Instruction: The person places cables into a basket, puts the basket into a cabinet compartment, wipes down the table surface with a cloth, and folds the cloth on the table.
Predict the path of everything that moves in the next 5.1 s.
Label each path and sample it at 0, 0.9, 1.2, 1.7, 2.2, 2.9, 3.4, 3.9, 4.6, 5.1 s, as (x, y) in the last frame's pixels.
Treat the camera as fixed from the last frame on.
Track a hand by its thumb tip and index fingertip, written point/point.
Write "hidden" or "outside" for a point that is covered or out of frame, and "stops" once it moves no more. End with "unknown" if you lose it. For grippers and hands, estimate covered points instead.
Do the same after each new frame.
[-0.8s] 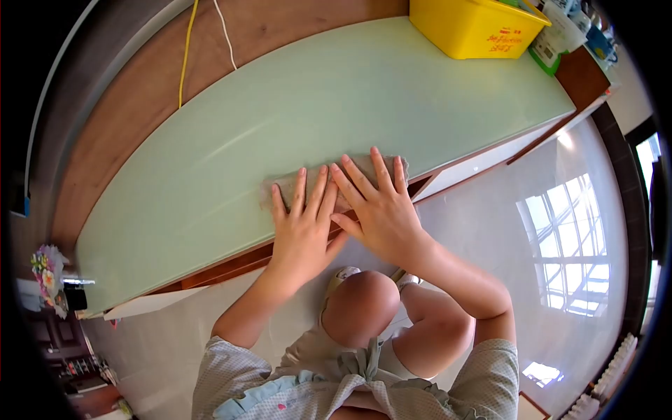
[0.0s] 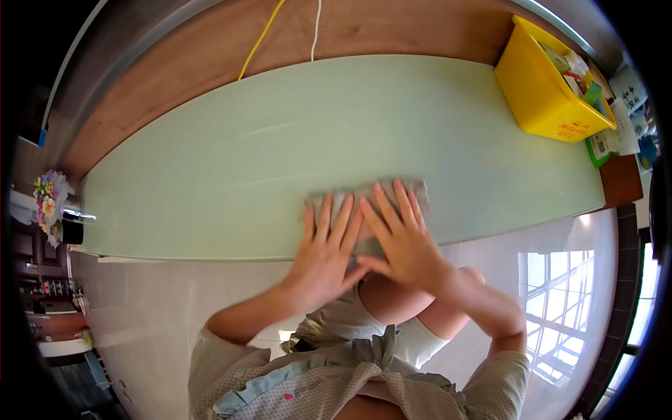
gray cleaning cloth: (365, 204) (332, 167) (322, 95) (342, 115) (373, 58) (395, 66) (410, 116) (408, 138) (388, 183) (391, 221)
left hand: (366, 261)/(356, 209) (341, 230)/(325, 185) (327, 129)/(314, 101) (349, 167)/(335, 130) (381, 87)/(366, 57) (398, 89)/(390, 65) (406, 174)/(407, 133) (400, 185)/(406, 154) (380, 229)/(387, 196) (386, 275)/(395, 241)
right hand: (359, 256)/(370, 200) (337, 203)/(330, 165) (316, 114)/(319, 89) (343, 144)/(338, 112) (372, 71)/(372, 52) (396, 78)/(401, 56) (420, 145)/(416, 110) (408, 168)/(414, 129) (378, 216)/(395, 169) (387, 265)/(395, 214)

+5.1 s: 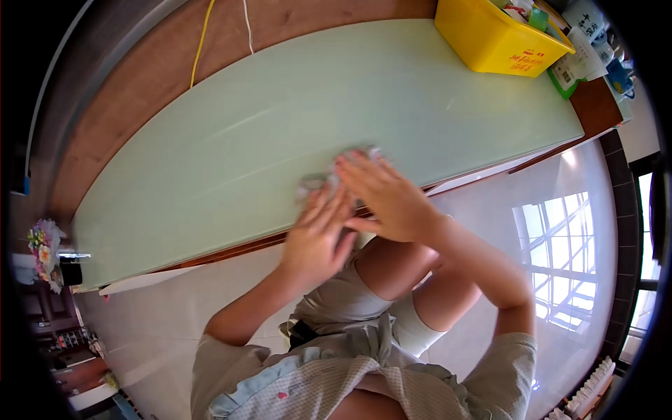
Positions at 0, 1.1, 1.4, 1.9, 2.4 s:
gray cleaning cloth: (340, 175) (452, 151) (411, 129) (445, 127) (412, 79)
left hand: (349, 232)/(349, 195) (461, 198)/(460, 166) (424, 177)/(413, 144) (450, 176)/(449, 139) (411, 107)/(406, 80)
right hand: (346, 221)/(342, 168) (460, 192)/(455, 140) (419, 166)/(410, 119) (449, 161)/(451, 115) (415, 107)/(417, 72)

